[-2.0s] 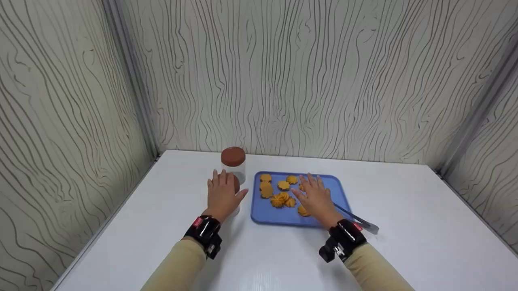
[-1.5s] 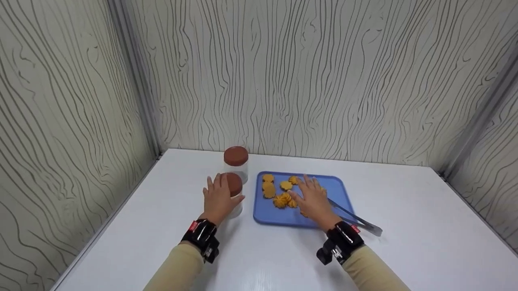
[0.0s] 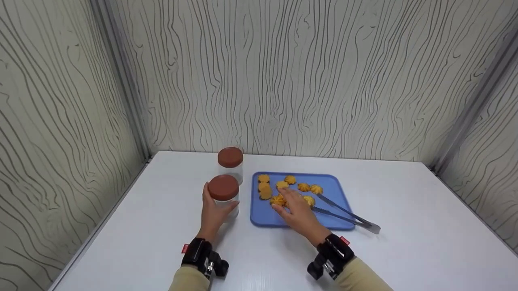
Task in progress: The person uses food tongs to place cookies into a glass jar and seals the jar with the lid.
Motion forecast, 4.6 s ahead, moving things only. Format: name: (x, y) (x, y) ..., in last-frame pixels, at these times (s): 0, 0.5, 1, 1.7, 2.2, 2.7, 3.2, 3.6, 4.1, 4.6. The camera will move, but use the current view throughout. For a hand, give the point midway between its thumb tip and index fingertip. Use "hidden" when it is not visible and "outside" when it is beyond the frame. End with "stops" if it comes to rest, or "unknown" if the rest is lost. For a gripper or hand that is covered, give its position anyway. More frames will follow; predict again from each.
right hand: (282, 204) (264, 204) (248, 199) (226, 194) (220, 191) (220, 194) (220, 198) (214, 199) (215, 194) (218, 200)

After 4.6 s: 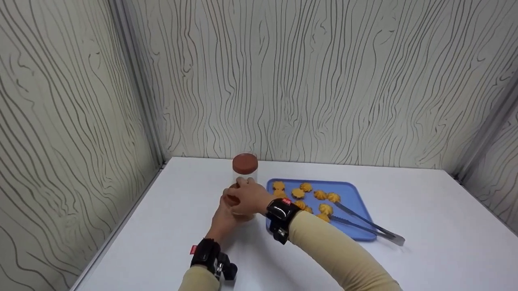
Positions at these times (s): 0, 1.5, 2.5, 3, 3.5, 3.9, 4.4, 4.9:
brown jar lid: (236, 195) (276, 183) (310, 181) (324, 182) (337, 183) (346, 184) (359, 186) (369, 189)
right hand: (234, 208) (278, 191) (313, 188) (326, 189) (340, 189) (350, 191) (363, 192) (373, 195)

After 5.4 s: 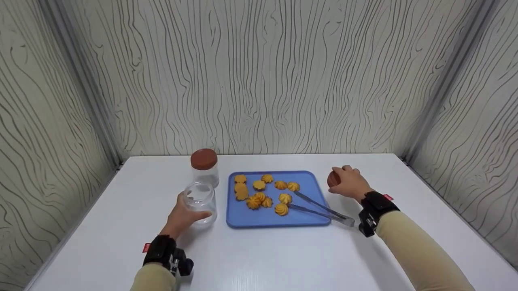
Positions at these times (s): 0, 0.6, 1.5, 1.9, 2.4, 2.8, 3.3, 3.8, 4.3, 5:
brown jar lid: (334, 179) (341, 186) (344, 198) (344, 199) (344, 199) (349, 203) stops
right hand: (337, 186) (343, 193) (346, 204) (346, 206) (344, 207) (345, 199) (340, 199) (333, 202) (328, 211) (331, 218)

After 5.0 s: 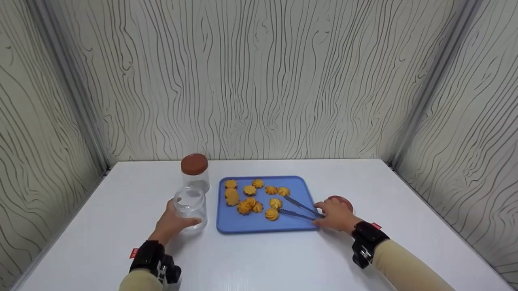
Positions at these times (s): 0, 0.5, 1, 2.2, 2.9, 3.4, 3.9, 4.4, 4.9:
metal food tongs: (311, 213) (310, 213) (313, 206) (309, 201) (311, 199) (310, 195) (307, 193) (300, 191) (290, 187)
small golden swirl cookie: (283, 192) (283, 192) (283, 192) (284, 189) (286, 188) (286, 184) (283, 182) (277, 177) (264, 173)
right hand: (320, 222) (322, 226) (324, 219) (316, 213) (319, 212) (320, 210) (316, 206) (310, 204) (300, 200)

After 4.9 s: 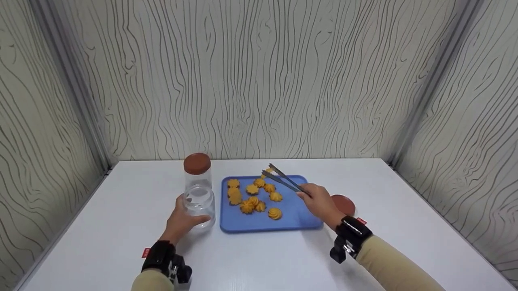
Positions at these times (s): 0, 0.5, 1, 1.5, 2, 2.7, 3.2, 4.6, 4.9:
metal food tongs: (293, 186) (270, 180) (245, 183) (240, 187) (233, 190) (227, 195) (224, 196) (260, 200) (263, 206)
small golden swirl cookie: (267, 172) (243, 168) (218, 173) (212, 176) (205, 181) (197, 186) (196, 188) hidden hidden
right hand: (303, 199) (281, 195) (258, 198) (252, 201) (246, 205) (240, 210) (238, 210) (271, 214) (277, 219)

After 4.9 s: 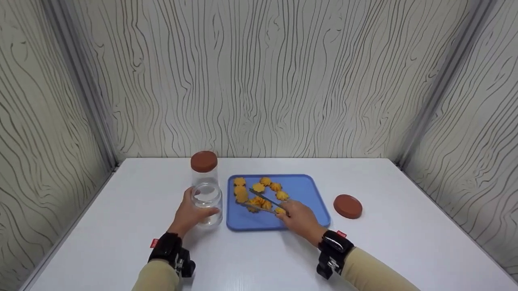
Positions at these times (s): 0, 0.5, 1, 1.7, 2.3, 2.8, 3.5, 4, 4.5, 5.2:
metal food tongs: (270, 205) (271, 209) (270, 210) (274, 204) (264, 191) (259, 191) (246, 192) (235, 196) (228, 198) (239, 195)
large golden swirl cookie: (253, 205) (253, 205) (252, 206) (253, 195) (242, 180) (238, 180) (226, 182) (214, 186) (207, 188) (211, 214)
right hand: (284, 218) (286, 221) (285, 222) (286, 216) (280, 209) (275, 205) (262, 207) (250, 210) (245, 212) (253, 210)

